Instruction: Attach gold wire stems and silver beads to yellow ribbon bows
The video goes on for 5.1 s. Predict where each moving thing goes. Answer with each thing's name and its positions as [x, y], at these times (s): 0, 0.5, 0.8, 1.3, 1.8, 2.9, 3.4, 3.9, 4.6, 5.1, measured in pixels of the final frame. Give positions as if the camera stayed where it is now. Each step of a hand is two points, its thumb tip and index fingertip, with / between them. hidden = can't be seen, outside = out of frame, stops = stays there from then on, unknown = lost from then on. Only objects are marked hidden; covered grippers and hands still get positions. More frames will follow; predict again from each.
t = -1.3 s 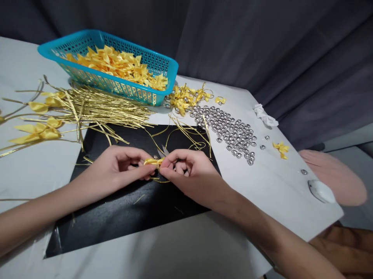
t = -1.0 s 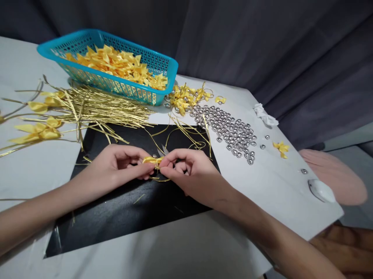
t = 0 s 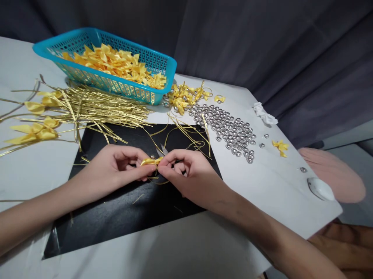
yellow ribbon bow: [153, 161] [152, 163] [152, 158] [153, 163] [154, 168] [154, 170] [151, 172] [151, 162] [160, 183] [153, 172]
needle with gold thread: [160, 181] [158, 177] [145, 173] [156, 174] [157, 176] [158, 179] [156, 183] [158, 173] [168, 169] [168, 171]
left hand: [156, 170]/[153, 174] [155, 162]/[149, 178] [152, 157]/[147, 163] [156, 162]/[152, 161] [158, 166]/[153, 163] [158, 172]/[146, 171] [154, 175]/[134, 171] [151, 158]/[117, 160] [156, 186]/[127, 189] [151, 170]/[115, 170]
right hand: [159, 171]/[162, 173] [160, 171]/[161, 174] [153, 187]/[158, 189] [159, 168]/[161, 167] [160, 166]/[160, 169] [162, 165]/[160, 171] [157, 166]/[162, 167] [165, 173]/[169, 180] [176, 148]/[176, 158] [185, 161]/[187, 171]

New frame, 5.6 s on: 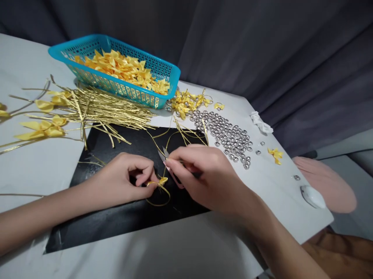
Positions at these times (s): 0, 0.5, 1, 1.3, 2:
yellow ribbon bow: [160, 183] [153, 171] [156, 185] [152, 178] [152, 191]
needle with gold thread: [163, 186] [157, 186] [167, 191] [168, 186] [162, 178]
left hand: [152, 185]/[133, 186] [153, 170]/[127, 166] [153, 186]/[129, 177] [151, 177]/[121, 170] [151, 190]/[125, 175]
right hand: [169, 161]/[172, 177] [168, 203]/[169, 219] [184, 173]/[188, 185] [186, 182]/[185, 192] [171, 148]/[173, 156]

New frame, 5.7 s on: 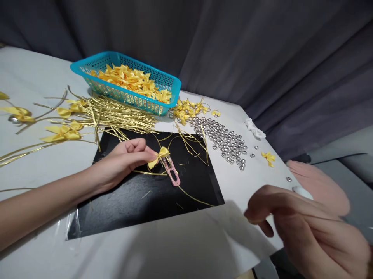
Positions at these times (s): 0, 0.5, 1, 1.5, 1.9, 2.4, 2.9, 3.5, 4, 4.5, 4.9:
yellow ribbon bow: [159, 157] [161, 164] [160, 163] [159, 162] [160, 165] [160, 165] stops
needle with gold thread: hidden [168, 189] [161, 182] stops
left hand: [158, 156]/[134, 155] [159, 163]/[136, 160] [159, 163]/[137, 159] [159, 162]/[138, 159] [161, 165]/[139, 161] [160, 166]/[139, 162] [161, 165]/[140, 162] [162, 165]/[142, 162] [161, 168]/[142, 163] stops

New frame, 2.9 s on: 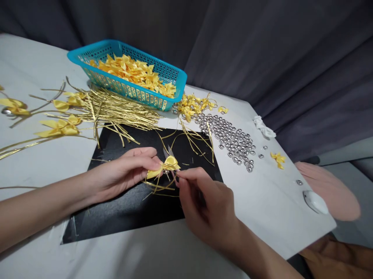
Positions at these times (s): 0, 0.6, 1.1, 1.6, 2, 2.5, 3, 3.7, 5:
yellow ribbon bow: [163, 167] [163, 167] [163, 169] [163, 169] [162, 170] [162, 171] [162, 173] [163, 174] [167, 178]
left hand: [163, 166]/[141, 162] [165, 166]/[143, 162] [164, 169]/[143, 163] [163, 167]/[143, 162] [164, 169]/[144, 164] [163, 170]/[142, 165] [163, 171]/[143, 169] [163, 174]/[141, 170] [166, 176]/[138, 169]
right hand: [183, 183]/[175, 181] [183, 184]/[176, 181] [183, 187]/[173, 187] [183, 188]/[174, 186] [180, 189]/[171, 186] [181, 191]/[170, 186] [180, 190]/[169, 191] [181, 189]/[169, 186] [185, 170]/[182, 164]

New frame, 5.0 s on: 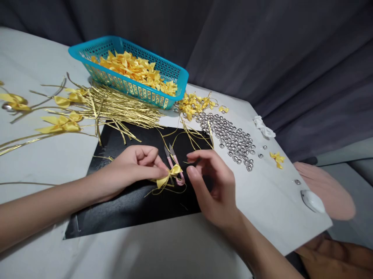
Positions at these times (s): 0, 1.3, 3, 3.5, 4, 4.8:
yellow ribbon bow: [169, 175] [168, 172] [167, 169] [168, 170] [170, 166] [171, 165]
needle with gold thread: [174, 188] [167, 186] hidden hidden [196, 191] [169, 189]
left hand: [168, 173]/[140, 167] [167, 172]/[139, 167] [165, 167]/[136, 164] [166, 169]/[137, 163] [170, 165]/[143, 164] [170, 164]/[157, 161]
right hand: [187, 168]/[184, 162] [192, 148]/[192, 156] unknown

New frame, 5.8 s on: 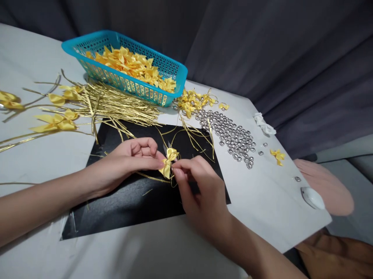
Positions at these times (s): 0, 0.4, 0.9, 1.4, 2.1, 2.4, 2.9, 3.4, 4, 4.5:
left hand: [168, 164]/[154, 157] [166, 164]/[152, 156] [168, 166]/[150, 158] [167, 164]/[143, 158] stops
right hand: [180, 169]/[171, 171] [180, 170]/[171, 171] [178, 169]/[171, 170] [175, 172]/[168, 171] [175, 172]/[167, 170] [174, 171]/[167, 170] [175, 170]/[169, 170] [174, 169]/[169, 171] stops

